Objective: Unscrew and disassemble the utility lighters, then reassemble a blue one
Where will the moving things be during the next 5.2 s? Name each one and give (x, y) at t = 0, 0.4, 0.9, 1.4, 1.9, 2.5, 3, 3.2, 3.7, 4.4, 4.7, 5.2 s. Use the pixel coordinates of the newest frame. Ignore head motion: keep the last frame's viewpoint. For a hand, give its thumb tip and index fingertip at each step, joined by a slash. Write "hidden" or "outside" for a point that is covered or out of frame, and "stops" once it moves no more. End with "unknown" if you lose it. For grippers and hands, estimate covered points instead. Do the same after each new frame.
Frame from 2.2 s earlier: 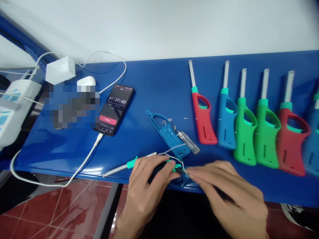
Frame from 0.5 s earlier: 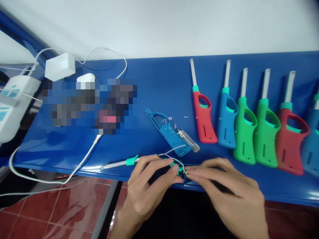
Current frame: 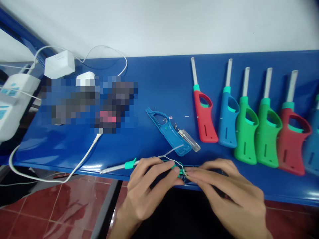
metal nozzle tube with teal collar: (128, 165) (130, 166) (128, 173) (128, 170) (130, 169) stops
teal plastic trigger: (179, 172) (181, 177) stops
left hand: (175, 177)/(180, 170) (176, 185)/(181, 177) (161, 181)/(176, 175) (162, 172)/(177, 175) (165, 177)/(178, 181) (165, 176)/(178, 179) (165, 177)/(179, 178) (165, 177)/(179, 177) (161, 176)/(180, 174) (159, 181)/(180, 176) (159, 177)/(178, 175) (158, 174)/(176, 175)
right hand: (200, 173)/(189, 174) (208, 192)/(194, 185) (202, 182)/(192, 183) (202, 179)/(193, 181) (197, 182)/(194, 183) (198, 187)/(193, 190) (198, 186)/(193, 190) (197, 186)/(193, 189) (208, 180)/(199, 180) (203, 185)/(196, 175) stops

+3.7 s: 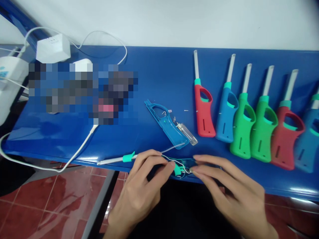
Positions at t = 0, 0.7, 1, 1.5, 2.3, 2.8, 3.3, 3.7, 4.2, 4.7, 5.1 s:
metal nozzle tube with teal collar: (126, 159) (125, 160) (126, 158) (127, 159) (128, 163) (127, 168) (127, 172) (131, 169) (130, 168) (128, 171) (129, 171)
left hand: (157, 168)/(176, 166) (155, 172)/(176, 167) (156, 168)/(175, 167) (155, 165)/(172, 166) (159, 164)/(162, 187) (158, 172)/(165, 185) (168, 178)/(179, 170) (167, 172)/(181, 169) (168, 171)/(183, 167) (165, 168)/(175, 163) (158, 167)/(173, 166)
right hand: (203, 173)/(194, 172) (198, 177)/(192, 167) (199, 175)/(190, 168) (198, 175)/(191, 167) (198, 174)/(192, 178) (194, 181)/(188, 175) (196, 179)/(189, 175) (201, 177)/(190, 163) (194, 179)/(184, 171) (187, 175)/(180, 166) (189, 171)/(181, 165)

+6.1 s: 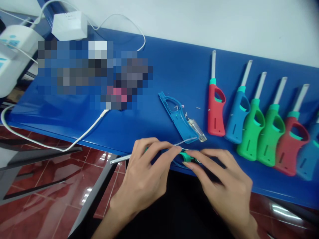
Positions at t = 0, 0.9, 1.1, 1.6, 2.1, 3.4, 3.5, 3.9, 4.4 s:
metal nozzle tube with teal collar: (138, 155) (139, 150) (139, 151) (142, 150) (142, 152) (142, 149) (143, 150) (144, 149) (139, 146)
left hand: (165, 154)/(180, 149) (171, 150)/(180, 150) (173, 149)/(180, 151) (177, 151)/(181, 151) (178, 149)/(184, 156) (171, 151)/(183, 151) (172, 152)/(185, 148) (169, 153)/(181, 143) (153, 146)/(163, 144)
right hand: (192, 161)/(188, 152) (191, 160)/(189, 151) (193, 162)/(191, 153) (194, 161)/(192, 152) (202, 162)/(191, 153) (199, 163)/(190, 158) (199, 163)/(190, 159) (199, 163)/(189, 157) (197, 162)/(189, 156)

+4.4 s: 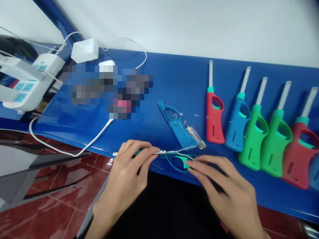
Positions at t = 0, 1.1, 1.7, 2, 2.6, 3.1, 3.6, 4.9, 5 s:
metal nozzle tube with teal collar: (140, 153) (141, 152) (140, 148) (139, 149) (141, 146) (142, 144) (143, 142) (137, 137) (138, 137)
teal plastic trigger: (185, 162) (185, 161) (178, 157) stops
clear gas tank: (196, 137) (196, 137) (195, 135) (203, 133) (207, 161) (205, 161) (204, 161) (210, 157) (215, 154)
left hand: (152, 153)/(162, 152) (159, 157)/(165, 154) (155, 150)/(162, 149) (161, 153)/(170, 148) (154, 149)/(165, 147) (149, 153)/(168, 148) (162, 152)/(173, 150) (163, 145)/(171, 141) (167, 131)/(176, 127)
right hand: (197, 170)/(188, 164) (197, 170)/(188, 163) (201, 141)/(202, 134) (210, 139)/(214, 138) (214, 169)/(210, 162) (212, 168)/(209, 162) (211, 167)/(209, 162) (216, 166)/(211, 158) (221, 164)/(216, 155)

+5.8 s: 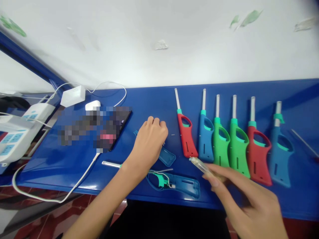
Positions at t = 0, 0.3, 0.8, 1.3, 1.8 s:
clear gas tank: (202, 167) (206, 166) (199, 162) (189, 158) (188, 157)
left hand: (153, 133)/(161, 132) (156, 132)/(164, 130) (173, 137)/(171, 139) (171, 144)/(174, 138) (174, 143)/(174, 140)
right hand: (211, 178)/(205, 168) (214, 177)/(207, 167) (206, 173)/(199, 164) (196, 167)/(188, 158) (194, 166)/(186, 156)

